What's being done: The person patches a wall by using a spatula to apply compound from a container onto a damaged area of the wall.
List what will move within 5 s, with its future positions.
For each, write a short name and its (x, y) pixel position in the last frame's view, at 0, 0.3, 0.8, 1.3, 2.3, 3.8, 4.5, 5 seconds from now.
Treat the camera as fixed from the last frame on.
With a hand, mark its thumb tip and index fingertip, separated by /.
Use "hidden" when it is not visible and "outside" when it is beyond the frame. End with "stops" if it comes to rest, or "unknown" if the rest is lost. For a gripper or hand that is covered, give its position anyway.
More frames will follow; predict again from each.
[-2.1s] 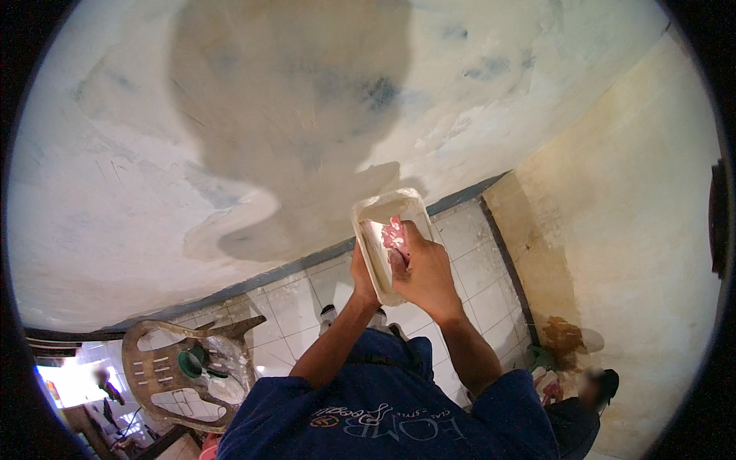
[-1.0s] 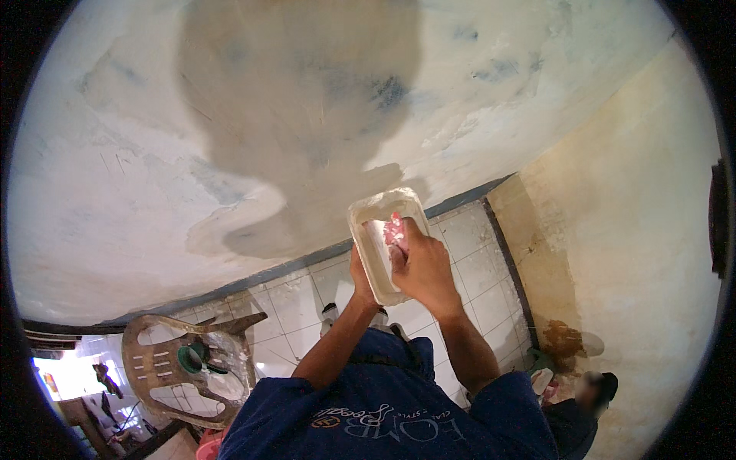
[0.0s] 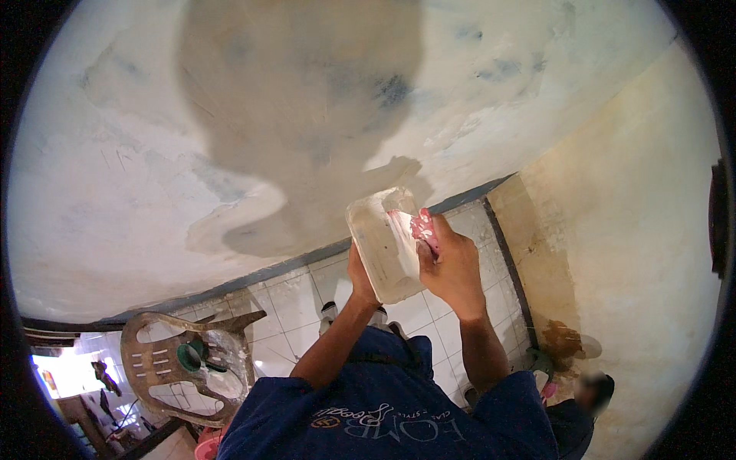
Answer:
red putty spatula: (417, 233) (395, 245) (389, 242) (387, 243) (384, 251) (408, 235) (390, 247) (391, 245)
right hand: (423, 246)/(425, 217) (400, 255)/(399, 227) (395, 254)/(399, 229) (392, 255)/(397, 228) (390, 268)/(387, 238) (412, 250)/(412, 224) (394, 258)/(393, 233) (397, 257)/(401, 233)

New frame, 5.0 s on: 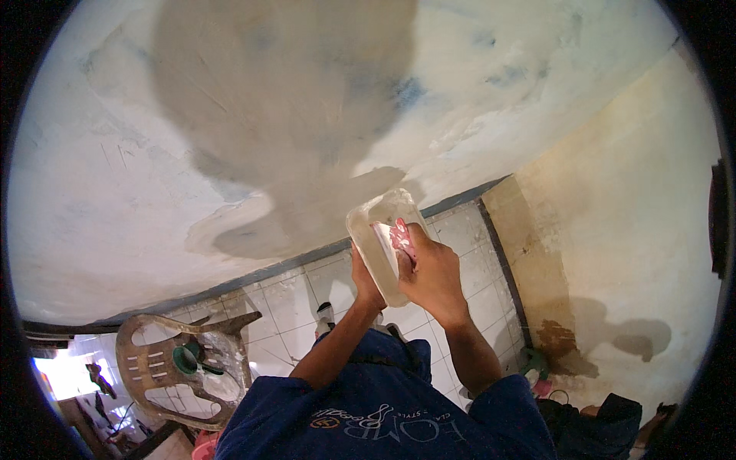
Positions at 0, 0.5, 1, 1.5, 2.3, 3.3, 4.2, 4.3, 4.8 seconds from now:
red putty spatula: (397, 244) (403, 239) (391, 250) (391, 247) (398, 245) (388, 251) (415, 241) (408, 244) (403, 246)
left hand: (356, 241)/(381, 224) (354, 242)/(380, 222) (355, 245)/(377, 228) (355, 246)/(382, 227) (355, 244)/(379, 228) (358, 244)/(386, 231) (364, 237)/(399, 228) stops
right hand: (403, 255)/(407, 231) (408, 252)/(414, 227) (398, 264)/(397, 242) (396, 261)/(396, 233) (406, 252)/(405, 228) (398, 263)/(397, 242) (422, 255)/(426, 239) (419, 255)/(422, 243) (413, 253)/(414, 242)

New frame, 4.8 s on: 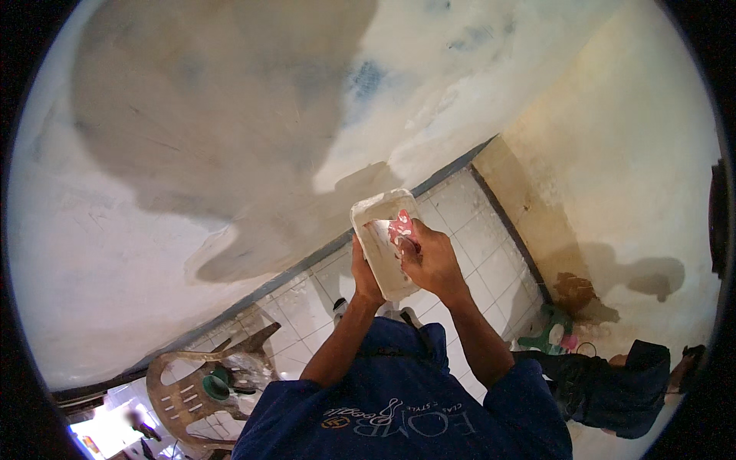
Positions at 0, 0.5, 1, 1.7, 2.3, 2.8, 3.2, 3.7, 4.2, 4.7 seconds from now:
white rectangular plastic container: (390, 244) (392, 250) (392, 257) (357, 255) (314, 292) (311, 295) (311, 293) (305, 297) (312, 298) (310, 299)
red putty spatula: (396, 236) (396, 243) (401, 249) (399, 257) (392, 126) (366, 97) (382, 29) (438, 124) (399, 88) (414, 7)
left hand: (352, 236)/(387, 221) (357, 238)/(389, 229) (360, 244)/(388, 236) (329, 252)/(357, 238) (287, 282)/(314, 271) (281, 285)/(307, 274) stops
right hand: (408, 241)/(406, 229) (401, 243)/(394, 235) (404, 245)/(397, 244) (419, 241)/(401, 238) (422, 135)/(417, 134) (401, 74)/(403, 82) outside/(430, 7) (468, 126)/(484, 105) (432, 61)/(439, 65) outside

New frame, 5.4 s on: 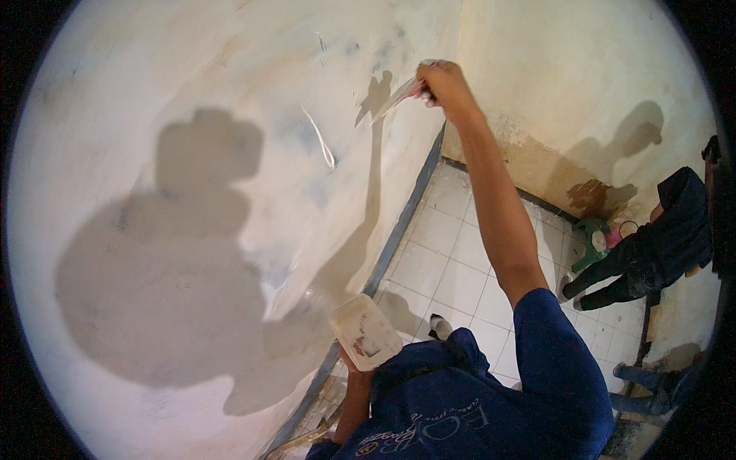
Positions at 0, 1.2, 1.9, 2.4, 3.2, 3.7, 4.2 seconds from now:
red putty spatula: (403, 92) (383, 55) (418, 99) (393, 152) (360, 143) (344, 94) (333, 31)
right hand: (419, 70)/(418, 81) (398, 31)/(401, 39) (434, 98)/(434, 92) (411, 141)/(407, 147) (372, 118)/(369, 134) (360, 61)/(354, 74) outside/(364, 8)

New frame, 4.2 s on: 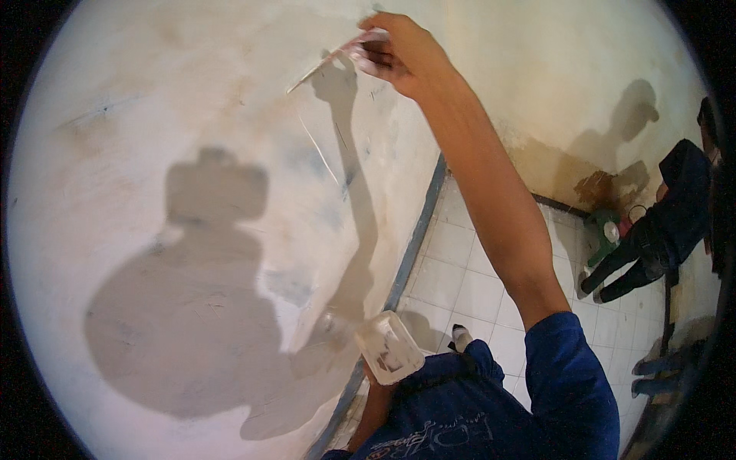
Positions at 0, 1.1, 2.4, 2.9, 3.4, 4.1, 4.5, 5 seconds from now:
red putty spatula: (335, 55) (342, 97) (344, 82) (343, 90) (331, 95) (344, 144) (316, 139) (311, 107)
left hand: (369, 354)/(379, 338) (365, 356)/(378, 336) (397, 357)/(381, 339) (392, 357)/(382, 339) (390, 361)/(380, 340) (398, 358)/(382, 340) (409, 356)/(383, 340) (384, 357)/(381, 338)
right hand: (365, 19)/(359, 31) (361, 134)/(344, 103) (366, 112)/(356, 84) (366, 123)/(352, 92) (356, 122)/(340, 96) (368, 171)/(351, 152) (339, 166)/(320, 146) (336, 136)/(320, 113)

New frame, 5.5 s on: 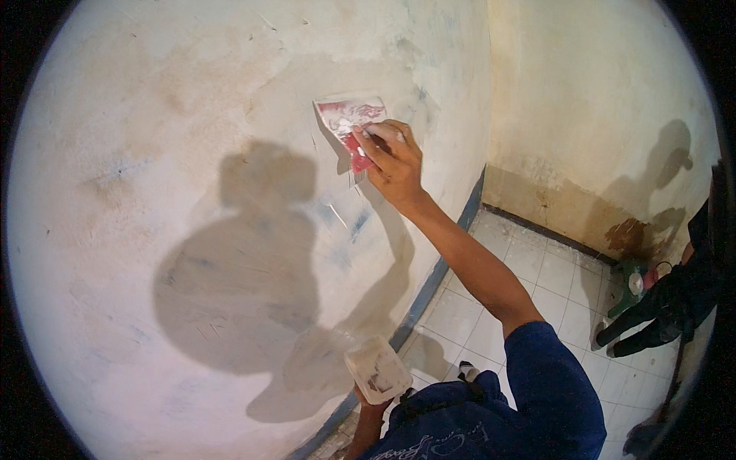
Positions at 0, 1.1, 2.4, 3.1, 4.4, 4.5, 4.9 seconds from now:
red putty spatula: (353, 127) (375, 161) (389, 221) (398, 208) (399, 192) (395, 143) (395, 232)
left hand: (388, 383)/(379, 363) (407, 388)/(385, 366) (392, 385)/(376, 364) (380, 380)/(377, 361) (406, 378)/(380, 363) (381, 381)/(378, 362) (379, 381)/(379, 362)
right hand: (365, 155)/(357, 137) (389, 178)/(378, 168) (402, 236)/(394, 228) (409, 226)/(405, 213) (407, 216)/(400, 198) (410, 171)/(402, 149) (403, 246)/(398, 235)

